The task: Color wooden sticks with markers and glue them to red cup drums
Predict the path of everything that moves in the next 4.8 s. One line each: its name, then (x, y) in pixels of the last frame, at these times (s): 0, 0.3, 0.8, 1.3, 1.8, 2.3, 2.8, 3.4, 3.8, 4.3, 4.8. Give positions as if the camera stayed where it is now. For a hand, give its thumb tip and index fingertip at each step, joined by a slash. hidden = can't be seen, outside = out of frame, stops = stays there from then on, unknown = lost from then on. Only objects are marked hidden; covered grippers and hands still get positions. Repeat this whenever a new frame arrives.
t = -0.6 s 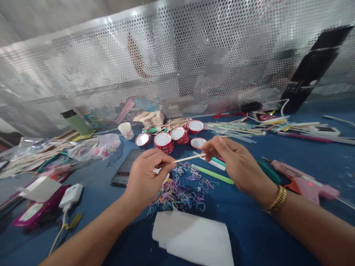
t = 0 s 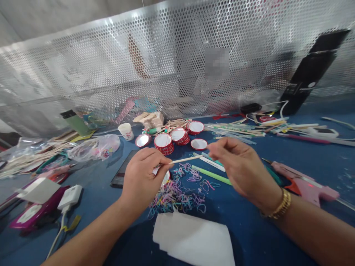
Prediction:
thin wooden stick: (179, 161) (181, 157) (175, 154) (174, 154) (155, 145) (166, 152) (180, 159) (187, 163) (180, 159) (183, 162) (177, 157)
green-handled cutting pliers: (273, 174) (273, 174) (273, 174) (273, 174) (273, 174) (273, 174) (273, 174) (273, 174) (273, 174) (244, 169) (218, 164)
left hand: (172, 162)/(170, 166) (173, 163)/(175, 167) (182, 168)/(181, 166) (188, 174)/(188, 175) (168, 155)/(163, 169) (175, 166)/(174, 175) (183, 177)/(178, 175) (177, 166)/(175, 177) (176, 164)/(180, 166) (180, 167)/(180, 172) (179, 164)/(179, 166)
right hand: (211, 144)/(216, 154) (215, 139)/(216, 148) (200, 157)/(190, 162) (194, 171)/(176, 166) (194, 175)/(178, 164) (190, 184)/(172, 179) (188, 176)/(192, 169) (210, 152)/(211, 158) (235, 136)/(240, 141) (239, 156)/(237, 152) (234, 153)/(232, 147)

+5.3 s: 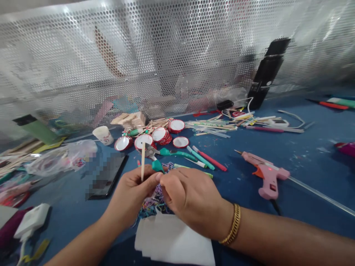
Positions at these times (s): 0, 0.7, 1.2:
green-handled cutting pliers: (165, 163) (169, 167) (174, 170)
left hand: (163, 173)/(157, 186) (150, 165)/(152, 175) (143, 160)/(143, 178)
right hand: (164, 184)/(163, 187) (183, 180)/(172, 142) (188, 186)/(171, 155)

